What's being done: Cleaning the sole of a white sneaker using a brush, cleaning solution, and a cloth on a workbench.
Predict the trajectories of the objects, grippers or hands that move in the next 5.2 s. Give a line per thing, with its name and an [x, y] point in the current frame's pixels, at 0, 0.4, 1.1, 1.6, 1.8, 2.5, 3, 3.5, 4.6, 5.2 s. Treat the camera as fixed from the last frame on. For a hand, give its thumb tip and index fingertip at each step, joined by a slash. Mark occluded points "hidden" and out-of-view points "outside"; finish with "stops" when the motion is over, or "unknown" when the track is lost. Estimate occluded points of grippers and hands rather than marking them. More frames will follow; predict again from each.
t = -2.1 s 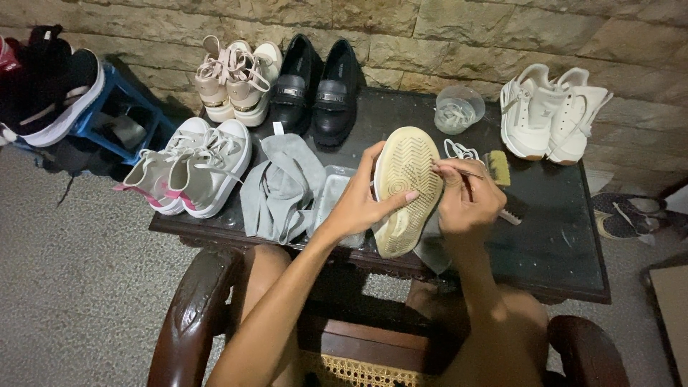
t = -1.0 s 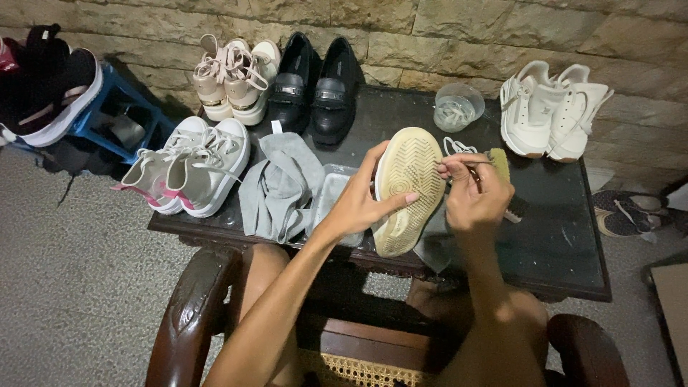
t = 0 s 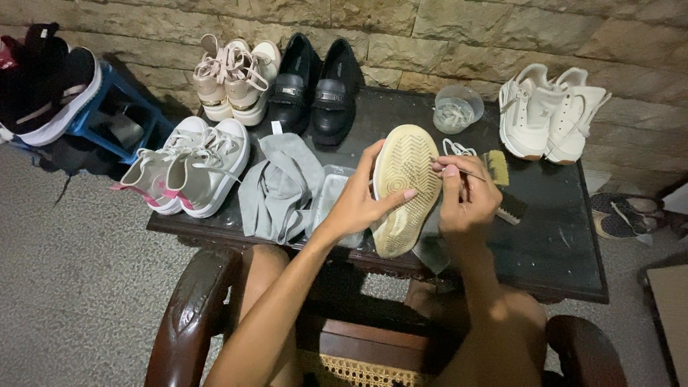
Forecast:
white sneaker with tan sole: [405, 189] [404, 189] [405, 190] [392, 183] [396, 188] [398, 187] [399, 190] [400, 190] [400, 189] [405, 193]
thin metal pick: [458, 170] [453, 171] [470, 163] [425, 198] [433, 199] [470, 192] [425, 175] [424, 175] [456, 167] [450, 173]
left hand: [410, 193]/[387, 139] [409, 192]/[386, 137] [409, 193]/[385, 140] [391, 172]/[361, 128] [399, 179]/[372, 133] [402, 182]/[376, 135] [406, 187]/[381, 137] [407, 188]/[383, 139] [405, 187]/[384, 140] [413, 196]/[394, 145]
right hand: [452, 161]/[440, 161] [448, 162]/[435, 161] [464, 159]/[451, 157] [424, 203]/[422, 202] [431, 201]/[427, 203] [472, 191]/[470, 187] [422, 175]/[421, 172] [422, 174]/[419, 174] [443, 163]/[442, 151] [416, 176]/[428, 166]

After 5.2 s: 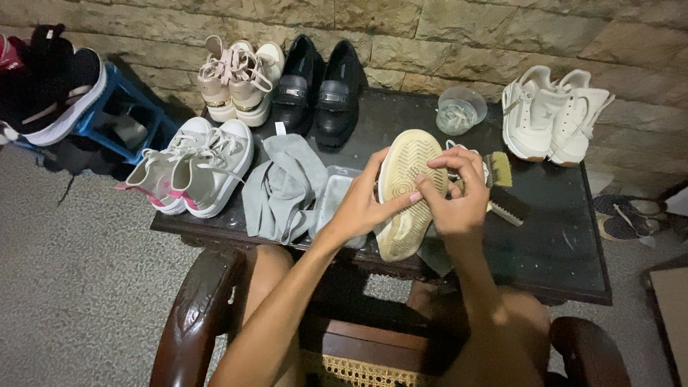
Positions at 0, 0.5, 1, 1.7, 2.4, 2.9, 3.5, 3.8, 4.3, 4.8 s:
thin metal pick: [454, 174] [452, 173] [451, 173] [437, 172] [424, 172] [439, 182] [430, 190] [420, 189] [433, 171] [444, 162]
left hand: [417, 197]/[399, 146] [418, 197]/[404, 147] [416, 193]/[395, 145] [409, 187]/[387, 143] [409, 186]/[387, 143] [412, 190]/[390, 145] [410, 187]/[387, 143] [407, 186]/[386, 142] [410, 187]/[385, 142] [403, 183]/[382, 143]
right hand: [420, 177]/[432, 167] [428, 177]/[439, 170] [429, 173]/[434, 167] [443, 179]/[432, 178] [432, 170]/[431, 164] [426, 178]/[432, 177] [420, 180]/[426, 190] [413, 181]/[418, 194] [433, 169]/[432, 175] [444, 163]/[444, 167]

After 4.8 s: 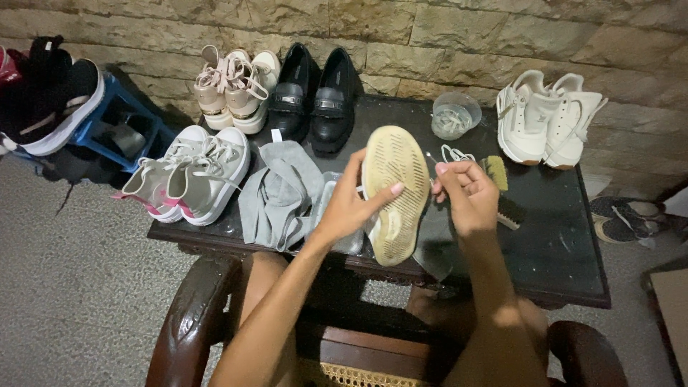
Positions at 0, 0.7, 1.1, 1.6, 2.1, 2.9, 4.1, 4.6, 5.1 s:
white sneaker with tan sole: [396, 195] [381, 183] [384, 185] [391, 192] [396, 195] [398, 196] [384, 206] [371, 198] [338, 178]
thin metal pick: [439, 166] [442, 198] hidden hidden hidden hidden [427, 207] [427, 207] hidden
red and clear toothbrush: hidden hidden hidden hidden hidden hidden [457, 214] [456, 210] [472, 184]
left hand: [398, 188]/[377, 148] [376, 168]/[355, 139] [380, 172]/[358, 140] [393, 184]/[371, 146] [401, 190]/[381, 150] [402, 192]/[382, 152] [386, 173]/[386, 161] [366, 164]/[365, 147] [342, 146]/[342, 124]
right hand: [439, 167]/[439, 171] [444, 199]/[447, 204] [446, 200]/[446, 204] [435, 204]/[438, 206] [437, 199]/[438, 200] [424, 194]/[429, 189] [473, 201]/[477, 187] [463, 223]/[475, 217] [479, 187]/[483, 192]

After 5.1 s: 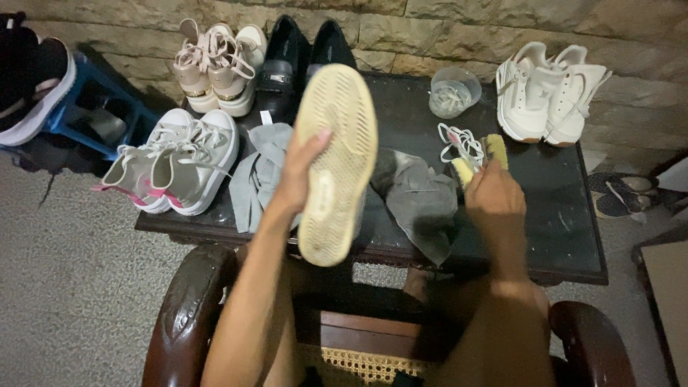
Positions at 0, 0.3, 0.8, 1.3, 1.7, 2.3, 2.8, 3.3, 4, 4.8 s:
white sneaker with tan sole: [334, 164] [308, 153] [293, 151] [297, 152] [305, 156] [310, 158] [361, 181] [398, 223] [375, 310] [367, 249]
red and clear toothbrush: [473, 167] [393, 179] [386, 198] [402, 198] [408, 199] [407, 196] [446, 181] [446, 183] stops
left hand: [338, 129]/[337, 105] [302, 116]/[299, 92] [270, 111]/[283, 101] [281, 113]/[287, 103] [289, 117]/[295, 100] [295, 118]/[299, 102] [360, 152]/[366, 140] [386, 175]/[405, 183] [348, 262]/[374, 245] [338, 208]/[364, 202]
right hand: [481, 169]/[484, 174] [399, 178]/[394, 174] [378, 198]/[377, 197] [415, 201]/[414, 198] [424, 203]/[421, 199] [423, 202]/[420, 196] [451, 179]/[451, 171] [412, 212]/[412, 164] outside [472, 290]/[451, 266]

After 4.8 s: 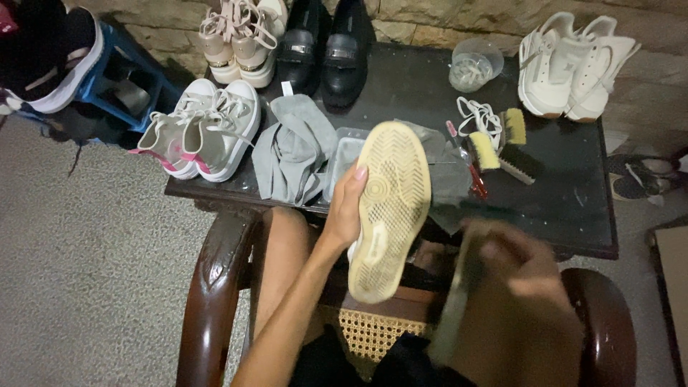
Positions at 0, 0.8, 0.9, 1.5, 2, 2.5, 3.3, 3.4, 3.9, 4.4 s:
white sneaker with tan sole: [388, 210] [390, 158] [386, 159] [317, 141] [304, 139] [305, 137] [312, 140] [313, 140] [342, 149] [417, 152]
long wooden-handled brush: [457, 292] [444, 153] [443, 159] [388, 152] [381, 174] [389, 159] [379, 165] [382, 164] [415, 164] [467, 123]
left hand: [362, 170]/[386, 166] [361, 112]/[387, 118] [357, 110]/[387, 120] [265, 93]/[303, 84] [252, 97]/[283, 77] [252, 97]/[285, 77] [259, 98]/[292, 79] [261, 99]/[294, 79] [294, 107]/[325, 94] [394, 115]/[411, 118]
right hand: [485, 252]/[466, 231] [444, 122]/[437, 99] [438, 125]/[429, 107] [385, 160]/[386, 141] [371, 180]/[367, 166] [389, 159]/[385, 153] [381, 171]/[376, 161] [385, 172]/[379, 162] [424, 172]/[423, 155] [465, 138]/[476, 108]

